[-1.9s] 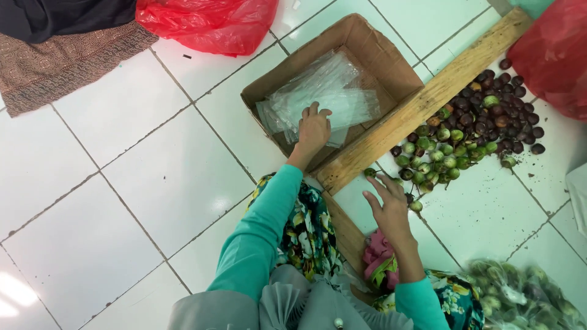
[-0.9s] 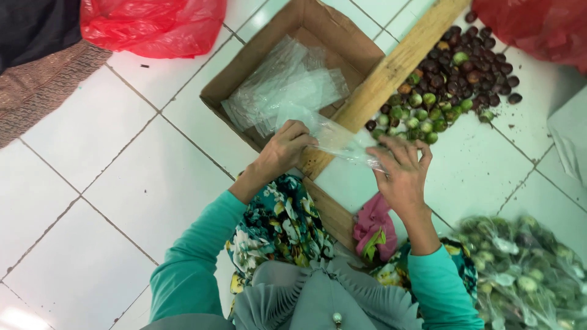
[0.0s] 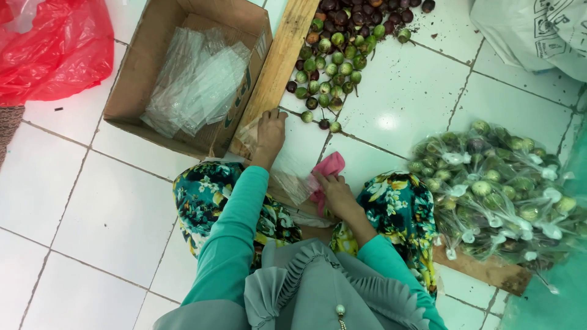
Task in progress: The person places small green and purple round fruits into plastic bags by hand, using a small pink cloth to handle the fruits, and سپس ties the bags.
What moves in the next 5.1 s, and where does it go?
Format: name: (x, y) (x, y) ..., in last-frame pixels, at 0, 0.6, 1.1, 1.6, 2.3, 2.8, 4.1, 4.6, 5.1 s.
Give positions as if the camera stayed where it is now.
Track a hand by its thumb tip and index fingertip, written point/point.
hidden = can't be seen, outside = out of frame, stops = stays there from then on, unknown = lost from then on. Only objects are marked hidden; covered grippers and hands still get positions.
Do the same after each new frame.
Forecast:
clear plastic bag: (280, 165) (283, 144) (283, 144) (283, 144) (283, 144) (279, 141) (284, 136) (317, 132) (317, 132)
small pink cloth: (327, 174) (336, 165) (369, 191) (343, 186) (343, 181) (343, 183) (345, 180) (340, 177) (347, 178)
small round green fruit: hidden hidden (348, 195) (335, 184) (323, 173) (337, 165) hidden hidden hidden
left hand: (279, 123)/(283, 118) (337, 172)/(334, 156) (347, 206)/(346, 154) (334, 196)/(334, 165) (321, 168)/(314, 156) (316, 163)/(315, 161) (265, 134)/(267, 132) (300, 130)/(305, 121) (315, 120)/(309, 108)
right hand: (330, 195)/(315, 175) (333, 183)/(338, 164) (383, 181)/(361, 183) (340, 177)/(347, 189) (329, 165)/(327, 162) (348, 163)/(344, 160) (332, 184)/(338, 170) (329, 190)/(329, 178) (349, 176)/(349, 165)

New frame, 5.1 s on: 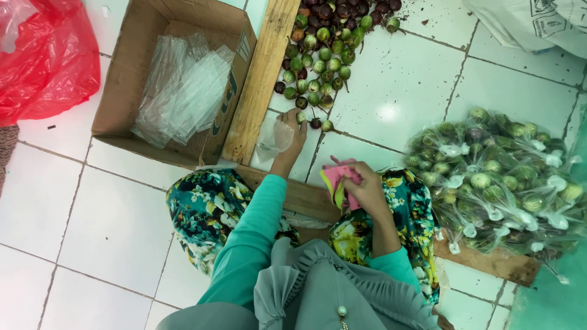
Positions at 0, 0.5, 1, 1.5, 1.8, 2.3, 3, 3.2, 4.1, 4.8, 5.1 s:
clear plastic bag: (273, 139) (273, 139) (273, 139) (273, 139) (273, 139) (273, 139) (273, 139) (300, 142) (287, 149) (254, 103) (254, 103)
small pink cloth: (339, 182) (341, 164) (344, 164) (350, 162) (359, 171) (342, 179) (340, 171) (340, 171) (340, 171) (333, 161) (331, 170)
small round green fruit: (301, 117) (309, 129) (318, 143) (328, 157) (326, 163) (327, 182) (370, 147) (370, 148) hidden (276, 141) (276, 141)
left hand: (305, 122)/(297, 111) (339, 168)/(339, 158) (336, 157)/(336, 157) (329, 159)/(328, 151) (326, 162)/(327, 153) (332, 193)/(318, 147) (352, 131)/(366, 114) (340, 124)/(348, 115) (282, 149)/(283, 148) (322, 133)/(330, 125) (322, 133)/(329, 125)
right hand: (341, 180)/(341, 168) (338, 176)/(340, 161) (350, 167)/(349, 159) (347, 166)/(355, 149) (364, 169)/(367, 160) (340, 172)/(339, 166) (378, 156)/(381, 145) (378, 156)/(381, 146) (303, 117)/(292, 112) (330, 179)/(326, 168) (329, 183)/(317, 171)

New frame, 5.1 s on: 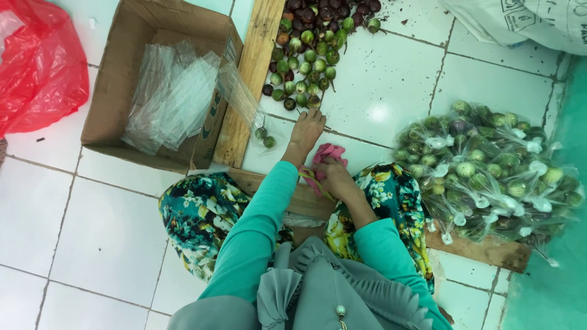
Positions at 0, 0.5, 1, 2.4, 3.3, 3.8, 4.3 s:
clear plastic bag: (246, 105) (246, 105) (246, 105) (246, 105) (258, 124) (260, 147) (257, 146)
small pink cloth: (325, 163) (338, 153) (335, 159) (317, 177) stops
small round green fruit: hidden hidden (328, 162) (300, 161) (305, 157) (288, 130) (262, 149)
left hand: (314, 128)/(320, 120) (336, 145)/(339, 148) (329, 152)/(333, 148) (293, 147)/(300, 147) (249, 103)/(247, 102) (253, 139)/(257, 137) (251, 140)/(251, 140)
right hand: (324, 176)/(311, 166) (331, 154)/(333, 134) (337, 155)/(348, 129) (310, 157)/(309, 148) (317, 151)/(315, 143) (302, 126)/(300, 116) (270, 132)/(257, 126)

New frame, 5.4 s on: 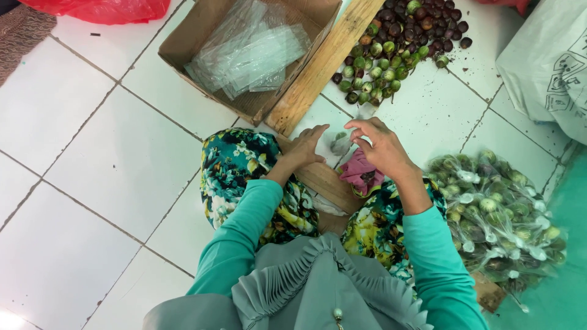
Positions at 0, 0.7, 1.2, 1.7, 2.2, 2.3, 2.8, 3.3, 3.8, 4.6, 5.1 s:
clear plastic bag: (343, 138) (341, 135) (339, 137) (342, 152) (371, 163) (374, 167) (364, 160) (363, 175) (361, 172) stops
left hand: (324, 161)/(330, 126) (332, 159)/(325, 145) (333, 161)/(332, 146) (344, 174)/(344, 147) (369, 188)/(366, 187) (371, 191)/(374, 195) (363, 187)/(371, 183) (358, 199)/(350, 203) (357, 190)/(350, 197) (359, 188)/(347, 200) (351, 176)/(351, 194)
right hand: (354, 142)/(346, 127) (365, 138)/(359, 127) (353, 147)/(348, 138) (339, 140)/(347, 144) (370, 132)/(383, 137) (374, 135)/(390, 140) (400, 148)/(428, 113) (402, 144)/(413, 119) (383, 162)/(393, 136) (359, 165)/(363, 162) (388, 144)/(390, 138)

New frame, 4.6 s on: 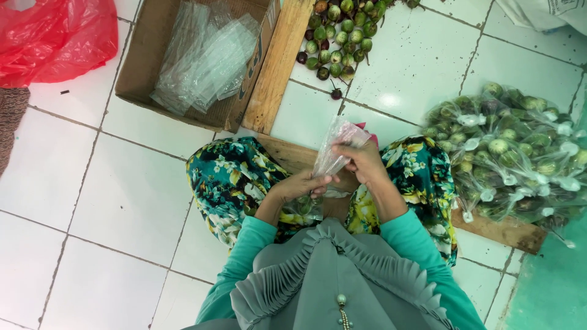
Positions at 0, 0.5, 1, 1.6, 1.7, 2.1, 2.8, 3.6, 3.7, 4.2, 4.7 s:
left hand: (333, 175)/(325, 189) (325, 163)/(333, 180) (328, 163)/(324, 186) (323, 163)/(326, 183) (323, 161)/(327, 187) (321, 164)/(325, 179) (325, 163)/(333, 168) (325, 161)/(332, 169) (327, 159)/(331, 170) (325, 155)/(330, 158) (323, 153)/(331, 151)
right hand: (332, 149)/(337, 143) (358, 117)/(361, 109) (349, 119)/(352, 116) (332, 148)/(337, 152) (337, 144)/(343, 145) (355, 132)/(354, 122) (347, 141)/(349, 120) (354, 132)/(352, 125) (332, 151)/(331, 140) (358, 129)/(352, 117) (338, 154)/(339, 160)

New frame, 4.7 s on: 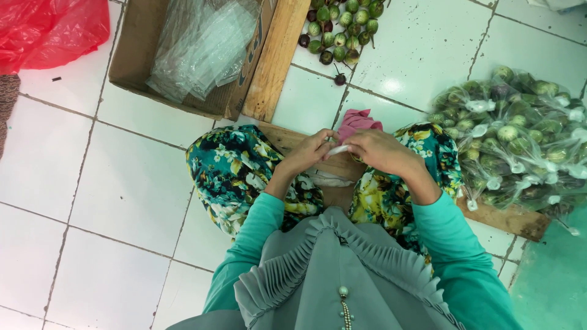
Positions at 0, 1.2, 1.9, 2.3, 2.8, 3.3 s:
clear plastic bag: (336, 151) (320, 151) (314, 145) (322, 151) (360, 135) (555, 152)
left hand: (330, 142)/(338, 140) (323, 148)/(319, 147) (312, 142)/(313, 140) (317, 144)/(319, 139) (356, 139)/(365, 128) (544, 154)/(554, 141)
right hand: (346, 144)/(346, 150) (323, 145)/(318, 146) (322, 145)/(322, 124) (322, 145)/(321, 138) (364, 132)/(360, 120) (573, 150)/(570, 151)

